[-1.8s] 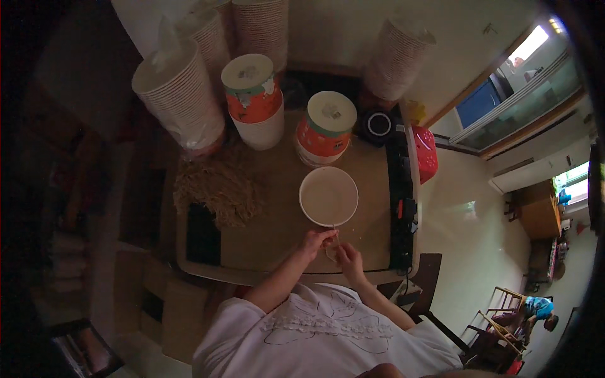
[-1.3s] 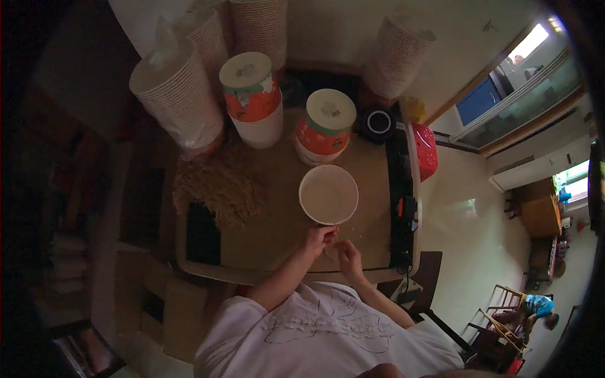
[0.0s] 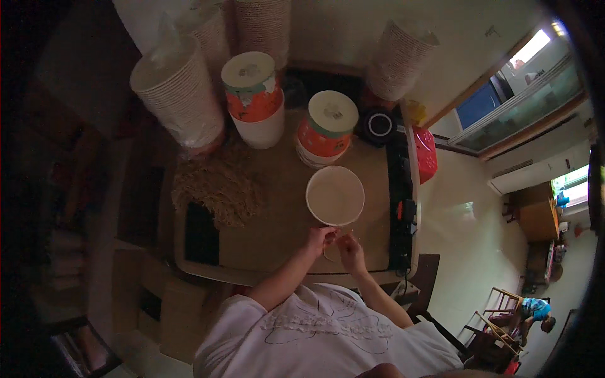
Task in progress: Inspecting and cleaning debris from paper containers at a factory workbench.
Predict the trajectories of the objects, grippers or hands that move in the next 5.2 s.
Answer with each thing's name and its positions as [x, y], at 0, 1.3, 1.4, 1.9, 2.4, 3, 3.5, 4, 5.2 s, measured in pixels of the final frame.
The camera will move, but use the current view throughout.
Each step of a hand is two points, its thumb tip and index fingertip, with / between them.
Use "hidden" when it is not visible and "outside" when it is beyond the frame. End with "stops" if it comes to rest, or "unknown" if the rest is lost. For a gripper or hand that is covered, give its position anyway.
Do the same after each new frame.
orange paper bucket with white interior: [335, 196] [331, 200] [334, 200] [333, 200] [313, 235] [305, 223] [305, 223] [305, 223] [308, 210]
piece of brown twine: [334, 246] [330, 248] [331, 248] [336, 244] [338, 233] [358, 243] [351, 249] [340, 239] [322, 225]
left hand: [336, 228]/[337, 228] [334, 233]/[337, 232] [334, 232]/[336, 232] [317, 227]/[318, 227] [280, 233]/[281, 234] [349, 251]/[355, 232] [344, 255]/[341, 255] [334, 236]/[330, 230] [321, 231]/[324, 221]
right hand: [341, 241]/[340, 243] [336, 243]/[335, 245] [337, 246]/[337, 247] [356, 257]/[355, 255] [389, 242]/[385, 238] [361, 250]/[362, 250] [361, 240]/[359, 242] [343, 242]/[344, 240] [331, 230]/[330, 229]

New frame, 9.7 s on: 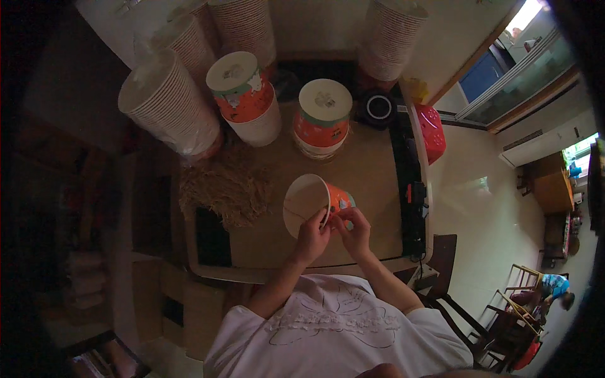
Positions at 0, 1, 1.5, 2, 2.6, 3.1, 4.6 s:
orange paper bucket with white interior: [317, 202] [319, 208] [328, 210] stops
piece of brown twine: [330, 217] [353, 218] [361, 220] [352, 218] [354, 219] [355, 219] [358, 223]
left hand: [330, 224]/[332, 211] [351, 221]/[351, 218] [353, 219]/[351, 218] [351, 221]/[349, 218] [351, 221]/[347, 218] [354, 224]/[353, 218] [357, 218]/[359, 224]
right hand: [338, 219]/[340, 216] [357, 220]/[357, 219] [370, 219]/[370, 216] [358, 222]/[358, 213] [359, 225]/[359, 219] [359, 224]/[360, 222] [361, 228]/[362, 226]

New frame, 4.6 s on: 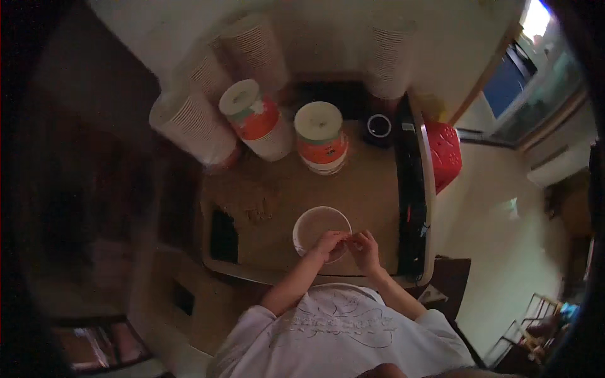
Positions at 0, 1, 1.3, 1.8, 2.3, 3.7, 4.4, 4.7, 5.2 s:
piece of brown twine: [348, 238] [335, 235] stops
left hand: [348, 234]/[350, 239] [335, 239]/[332, 243] [335, 240]/[333, 243] [332, 239]/[331, 241] [334, 238]/[335, 240] [335, 237]/[332, 242] [333, 234]/[335, 235] [333, 235]/[333, 234] [333, 246]/[334, 241]

